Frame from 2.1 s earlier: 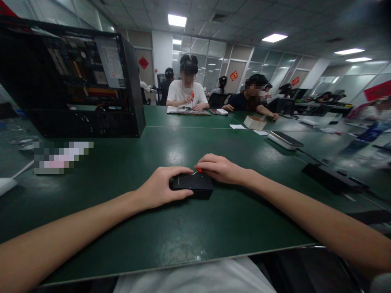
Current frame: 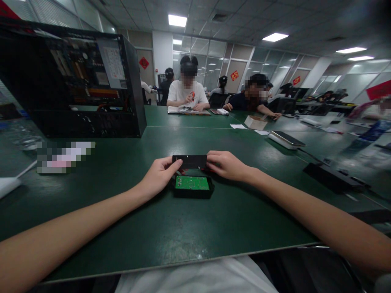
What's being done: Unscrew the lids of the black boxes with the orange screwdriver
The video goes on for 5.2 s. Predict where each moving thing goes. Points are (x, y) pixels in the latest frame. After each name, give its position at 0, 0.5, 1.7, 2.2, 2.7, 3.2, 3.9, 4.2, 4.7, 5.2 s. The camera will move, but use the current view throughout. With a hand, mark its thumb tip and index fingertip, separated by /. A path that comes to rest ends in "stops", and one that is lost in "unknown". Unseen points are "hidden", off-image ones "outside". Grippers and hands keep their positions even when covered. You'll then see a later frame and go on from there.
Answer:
black box with circuit board: (193, 186) (193, 186) (193, 186) (199, 178) (294, 147) (295, 153) stops
flat black box lid: (190, 162) (191, 162) (193, 160) (181, 151) (183, 155) (189, 159) (198, 171) (212, 150) (299, 142) (298, 147)
left hand: (185, 161)/(185, 170) (187, 168)/(185, 152) (186, 169)/(185, 156) (176, 158)/(175, 154) (178, 160)/(178, 156) (183, 163)/(181, 160) (184, 170)/(189, 168) (185, 170)/(189, 157) (185, 172)/(191, 169) (185, 172)/(191, 173)
right hand: (206, 164)/(203, 165) (204, 159)/(200, 156) (205, 171)/(198, 146) (201, 186)/(192, 157) (289, 144)/(296, 143) (290, 149)/(296, 148) (200, 170)/(188, 174) (217, 156)/(210, 150) (295, 146)/(298, 147) (293, 150)/(295, 149)

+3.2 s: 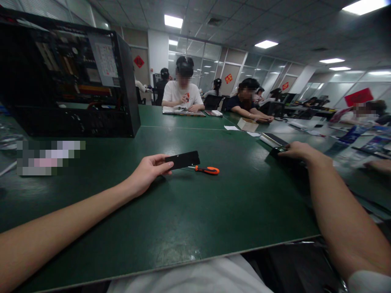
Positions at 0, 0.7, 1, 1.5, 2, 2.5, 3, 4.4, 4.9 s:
flat black box lid: (183, 160) (192, 172) (206, 151) (287, 143) (286, 148) (285, 147) (287, 149) (275, 148) (284, 152)
left hand: (177, 164)/(175, 162) (178, 171)/(183, 169) (179, 171)/(183, 158) (179, 173)/(185, 170) (179, 174)/(185, 174) (178, 175)/(184, 180) (178, 178)/(185, 182) (179, 181)/(186, 185) (179, 181)/(185, 185)
right hand: (279, 151)/(284, 150) (194, 172)/(182, 175) (211, 157)/(204, 151) (284, 147)/(286, 149) (282, 152)/(284, 151) (280, 152)/(283, 150) (285, 151)/(287, 151) (274, 154)/(276, 150) (290, 150)/(292, 151)

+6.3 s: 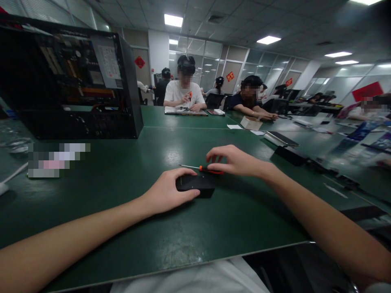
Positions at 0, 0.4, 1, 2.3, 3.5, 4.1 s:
orange and black screwdriver: (205, 168) (202, 163) (219, 159) (200, 152) (217, 153) (216, 154)
right hand: (208, 173)/(207, 167) (209, 166)/(209, 163) (227, 146)/(223, 148) (194, 166)/(189, 157) (214, 147)/(215, 151) (217, 154)/(215, 157)

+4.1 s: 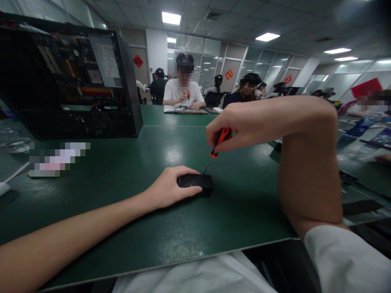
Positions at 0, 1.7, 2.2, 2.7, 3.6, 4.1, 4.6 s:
orange and black screwdriver: (216, 150) (210, 147) (215, 152) (220, 157) (227, 167) (219, 173) (218, 171)
black box with circuit board: (200, 188) (200, 187) (197, 187) (194, 189) stops
right hand: (217, 150)/(215, 153) (208, 148)/(201, 150) unknown

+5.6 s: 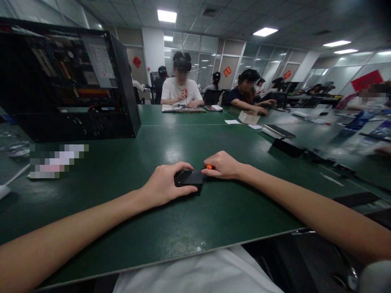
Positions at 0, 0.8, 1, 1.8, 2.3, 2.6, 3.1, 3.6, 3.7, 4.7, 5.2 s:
orange and black screwdriver: (209, 167) (207, 168) (207, 166) (210, 164) (211, 165) (205, 167) (199, 168) (201, 169) (203, 169) hidden hidden
left hand: (197, 190)/(193, 171) (191, 186)/(188, 173) (191, 184)/(189, 173) (187, 187)/(186, 174) (187, 188)/(186, 174) (187, 187)/(185, 174) (187, 187)/(185, 174) (187, 189)/(187, 174) (187, 187)/(188, 174) (190, 190)/(191, 175) (190, 193)/(190, 174)
right hand: (200, 172)/(212, 173) (202, 172)/(208, 172) (204, 170)/(210, 169) (208, 167)/(211, 164) (208, 169)/(211, 168) (204, 170)/(199, 166) (203, 172)/(194, 170) (204, 171)/(200, 169) (204, 173)/(199, 170) (202, 173)/(195, 175) (204, 174)/(196, 176)

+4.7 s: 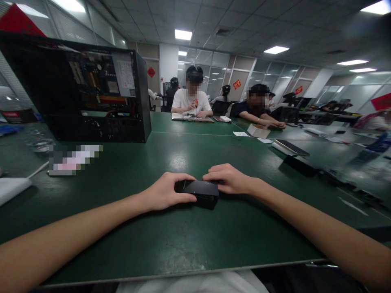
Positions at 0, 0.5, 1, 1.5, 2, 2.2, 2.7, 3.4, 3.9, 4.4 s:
flat black box lid: (200, 187) (200, 187) (199, 188) (200, 187) (200, 186) (200, 186) (200, 186) (199, 187) (182, 166) (182, 177)
right hand: (210, 184)/(203, 185) (212, 186)/(203, 186) (212, 185)/(204, 185) (211, 184)/(201, 185) (215, 180)/(210, 178) (217, 179)/(211, 178) (215, 181)/(205, 180) (215, 182)/(206, 181) (214, 176)/(209, 171) (212, 172)/(206, 170)

